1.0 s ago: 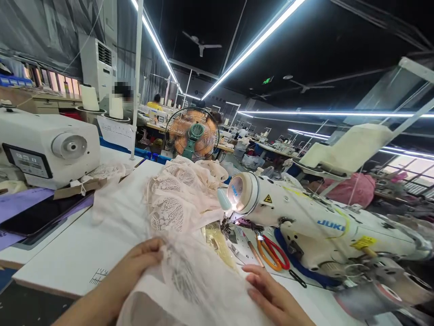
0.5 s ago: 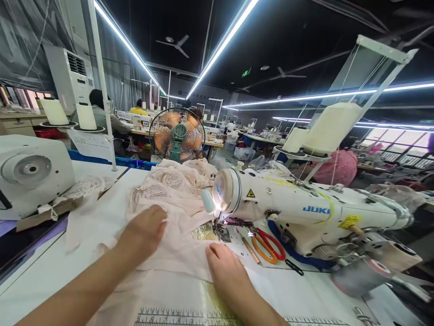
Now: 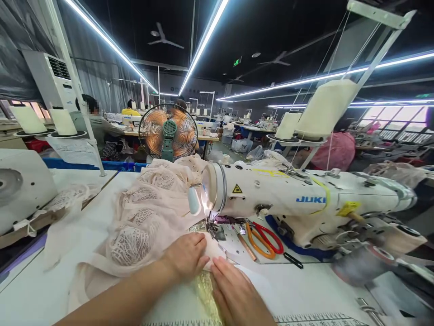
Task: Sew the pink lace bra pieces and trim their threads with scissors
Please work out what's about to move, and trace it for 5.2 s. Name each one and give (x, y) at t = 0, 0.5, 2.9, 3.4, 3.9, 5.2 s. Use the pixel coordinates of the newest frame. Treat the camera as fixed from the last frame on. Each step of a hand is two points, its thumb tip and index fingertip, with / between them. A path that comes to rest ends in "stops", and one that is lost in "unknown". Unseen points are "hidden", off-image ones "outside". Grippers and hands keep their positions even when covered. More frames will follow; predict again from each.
pink lace bra piece: (136, 248) (142, 240) (147, 210) stops
pink lace bra piece: hidden hidden hidden (149, 312) (136, 277) (133, 257)
left hand: (206, 259)/(207, 243) (210, 248)/(209, 241) unknown
right hand: (220, 289)/(208, 268) (224, 304)/(212, 278) unknown

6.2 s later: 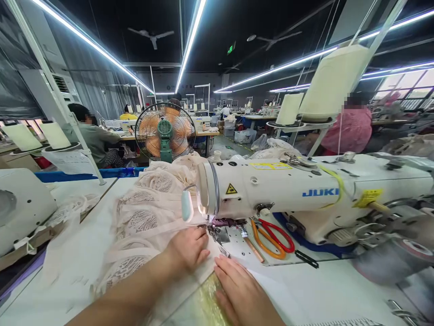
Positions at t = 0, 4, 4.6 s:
pink lace bra piece: (134, 264) (135, 220) (135, 220)
pink lace bra piece: hidden outside (156, 277)
left hand: (208, 252)/(209, 240) (134, 282)/(142, 264) (147, 257)/(159, 246)
right hand: (224, 290)/(213, 269) outside (213, 273)/(206, 272)

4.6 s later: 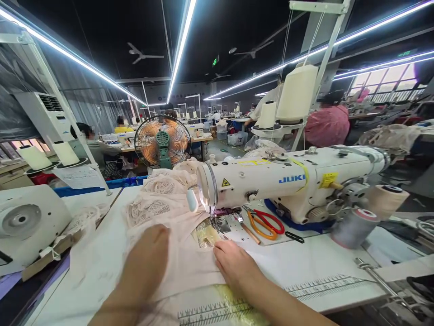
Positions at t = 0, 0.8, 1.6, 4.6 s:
pink lace bra piece: (173, 263) (151, 249) (152, 242) (154, 212)
left hand: (165, 244)/(173, 237) (218, 246)/(213, 231) (214, 236)/(214, 228) (143, 295)/(147, 303)
right hand: (220, 256)/(214, 258) (230, 287)/(219, 270) (216, 276)/(208, 253) outside

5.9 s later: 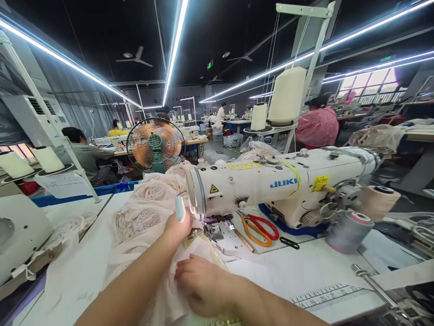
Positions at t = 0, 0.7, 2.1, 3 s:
pink lace bra piece: (146, 267) (138, 275) (138, 274) (141, 270)
left hand: (195, 220)/(192, 215) (206, 260)/(208, 245) (209, 257)/(208, 241) (207, 249)/(207, 239)
right hand: (190, 304)/(177, 294) (226, 307)/(211, 280) (224, 290)/(213, 269) (224, 290)/(216, 270)

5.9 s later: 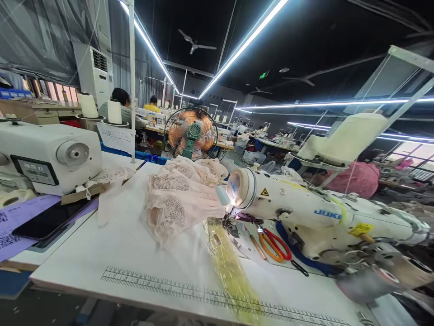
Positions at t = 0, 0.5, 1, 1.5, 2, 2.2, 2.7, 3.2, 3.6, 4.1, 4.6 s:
pink lace bra piece: hidden hidden (210, 281) (176, 219) (174, 227) (174, 226) (175, 224) (175, 220) (178, 220) (181, 213) (183, 213)

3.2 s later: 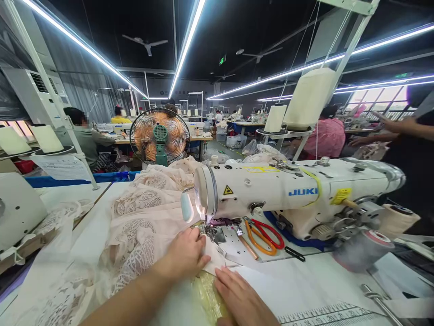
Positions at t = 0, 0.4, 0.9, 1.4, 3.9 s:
pink lace bra piece: (137, 258) (139, 259) (140, 248) (143, 247) (139, 236)
left hand: (209, 257)/(206, 241) (205, 258)/(209, 257) (198, 259)/(206, 255) (196, 257)/(207, 250) outside
right hand: (222, 319)/(211, 284) (214, 310)/(203, 274) (214, 311)/(204, 281) (212, 310)/(206, 287) outside

